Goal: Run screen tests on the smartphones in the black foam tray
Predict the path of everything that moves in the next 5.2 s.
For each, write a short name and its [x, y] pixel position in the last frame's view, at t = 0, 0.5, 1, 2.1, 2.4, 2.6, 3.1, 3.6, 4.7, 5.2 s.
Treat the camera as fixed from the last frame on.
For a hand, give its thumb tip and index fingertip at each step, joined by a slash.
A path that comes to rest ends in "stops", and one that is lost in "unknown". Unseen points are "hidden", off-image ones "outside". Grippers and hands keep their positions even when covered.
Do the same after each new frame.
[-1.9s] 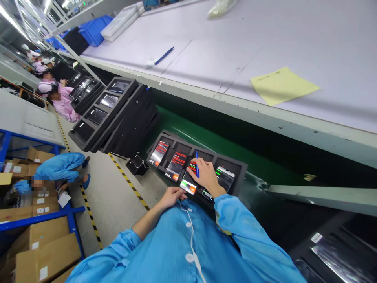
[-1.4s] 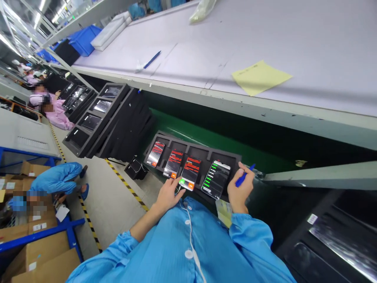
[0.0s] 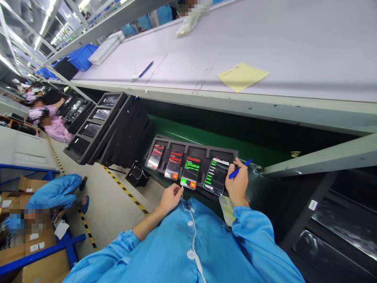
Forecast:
blue pen: [239, 169] [239, 169] [239, 169] [239, 169] [239, 169] [239, 169] [240, 170] [178, 153] [178, 153] [176, 150]
white earphone cable: [191, 216] [192, 216] [193, 216] [194, 217] [193, 216] [193, 216] [191, 218] [177, 206] [173, 202] [173, 200]
left hand: [182, 188]/[181, 192] [182, 189]/[182, 193] [183, 189]/[182, 192] [183, 189]/[182, 193] [183, 191]/[183, 183] [184, 192]/[182, 183] [177, 184]/[179, 194] [169, 179]/[173, 183] stops
right hand: [231, 166]/[233, 162] [231, 166]/[232, 162] [231, 166]/[232, 163] [231, 167]/[232, 164] [231, 167]/[232, 164] [231, 166]/[232, 164] [232, 167]/[232, 163] [173, 156]/[172, 154] [172, 156]/[172, 154] [171, 153]/[172, 151]

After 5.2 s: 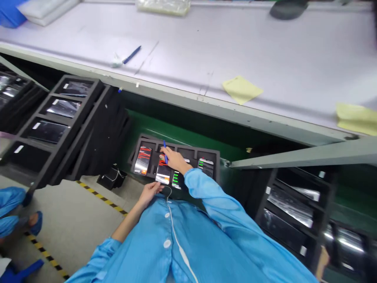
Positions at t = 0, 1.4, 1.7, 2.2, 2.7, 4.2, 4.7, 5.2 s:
blue pen: [166, 153] [209, 204] [195, 203] [188, 199] [189, 200] [192, 200] [215, 205] [214, 204]
right hand: [161, 156]/[160, 153] [201, 190]/[203, 192] [187, 193]/[190, 197] [181, 191]/[183, 194] [181, 192]/[183, 196] [183, 192]/[186, 196] [207, 195]/[209, 199] [206, 196]/[207, 199]

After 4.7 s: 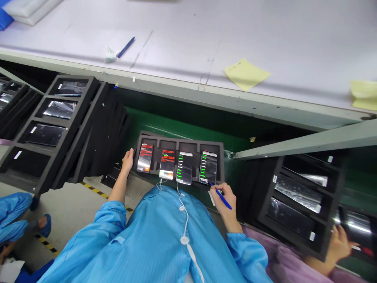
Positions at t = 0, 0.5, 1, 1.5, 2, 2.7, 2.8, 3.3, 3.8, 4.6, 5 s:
blue pen: [222, 197] [220, 196] [221, 197] [223, 197] [223, 199] [153, 178] [151, 178] [150, 177] [151, 177] [168, 184] [166, 189]
left hand: [131, 149]/[134, 151] [132, 149]/[135, 152] [132, 150]/[135, 152] [132, 150]/[135, 152] [132, 150]/[135, 153] [138, 142]/[140, 150] stops
right hand: [213, 188]/[215, 192] [212, 189]/[213, 192] [212, 188]/[215, 192] [214, 189]/[216, 192] [213, 189]/[216, 193] [148, 174]/[150, 175] [147, 174]/[149, 175] [144, 173]/[147, 175] [145, 173]/[147, 175] [163, 177]/[162, 174] [161, 183]/[160, 181]

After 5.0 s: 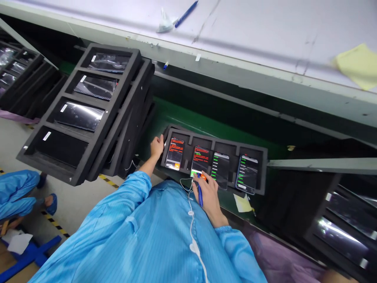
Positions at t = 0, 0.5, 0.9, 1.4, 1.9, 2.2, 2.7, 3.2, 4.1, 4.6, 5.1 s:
blue pen: [200, 192] [228, 189] [224, 166] [180, 150] [180, 147] [181, 146] [194, 146] [259, 188] [258, 200] [239, 204] [213, 194]
white earphone cable: [190, 199] [190, 198] [192, 200] [188, 196] [186, 195] [181, 195] [172, 189] stops
left hand: [162, 135]/[162, 142] [184, 183]/[185, 185] [188, 177]/[189, 190] [170, 171]/[172, 173] [170, 170]/[171, 173] [171, 167]/[172, 174] [165, 164]/[164, 171] [170, 161]/[162, 155] [165, 152]/[163, 156] [166, 153]/[163, 156] [164, 151]/[162, 156]
right hand: [193, 184]/[191, 181] [221, 181]/[220, 176] [215, 160]/[213, 155] [173, 153]/[170, 146] [172, 150]/[171, 144] [173, 149]/[172, 143] [184, 145]/[185, 141] [253, 177]/[255, 173] [254, 189]/[256, 185] [241, 192]/[233, 186] [202, 182]/[205, 184]

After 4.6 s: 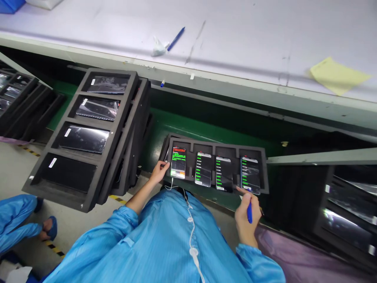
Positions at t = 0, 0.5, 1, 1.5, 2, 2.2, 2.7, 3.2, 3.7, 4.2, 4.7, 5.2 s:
blue pen: [249, 209] [222, 201] [216, 196] [220, 198] [240, 208] [243, 210] [271, 219] [290, 207] [285, 184] [271, 192] [270, 189] [215, 163]
white earphone cable: [188, 204] [188, 204] [188, 204] [188, 204] [188, 204] [188, 204] [192, 205] [222, 210] [234, 213] [250, 213] [248, 211] [215, 206]
left hand: [169, 164]/[166, 166] [167, 161]/[165, 167] [166, 161]/[165, 167] [168, 161]/[165, 167] [174, 172]/[166, 165] [174, 172]/[166, 165] [171, 172]/[165, 178] [175, 174]/[174, 182] [191, 188]/[187, 194] [173, 178]/[173, 176] [209, 181]/[206, 186] [174, 180]/[174, 181]
right hand: [249, 197]/[240, 191] [209, 189]/[212, 191] [206, 188]/[209, 190] [209, 188]/[212, 190] [236, 196]/[236, 194] [239, 197]/[241, 195] [273, 210]/[268, 205] [293, 197]/[285, 193] [283, 174]/[276, 169] [268, 183]/[260, 174] [266, 180]/[261, 175] [208, 160]/[205, 157]

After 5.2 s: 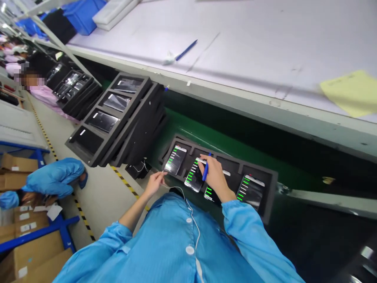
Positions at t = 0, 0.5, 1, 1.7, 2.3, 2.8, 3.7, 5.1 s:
blue pen: [207, 167] [205, 167] [203, 166] [183, 154] [182, 156] [182, 155] [246, 219] [259, 237]
white earphone cable: [185, 199] [186, 210] [187, 208] [173, 198] [170, 193] [169, 189] [180, 189] [180, 189]
left hand: [165, 172]/[168, 175] [189, 188]/[190, 192] [188, 188]/[189, 192] [170, 174]/[172, 179] [168, 172]/[172, 180] [166, 171]/[170, 180] [170, 160]/[171, 150] [178, 161]/[176, 144]
right hand: [199, 163]/[199, 160] [198, 163]/[199, 161] [197, 162]/[197, 160] [176, 155]/[177, 150] [175, 156]/[177, 153] [173, 155]/[178, 152] [239, 203]/[249, 208] [255, 222]/[261, 227]

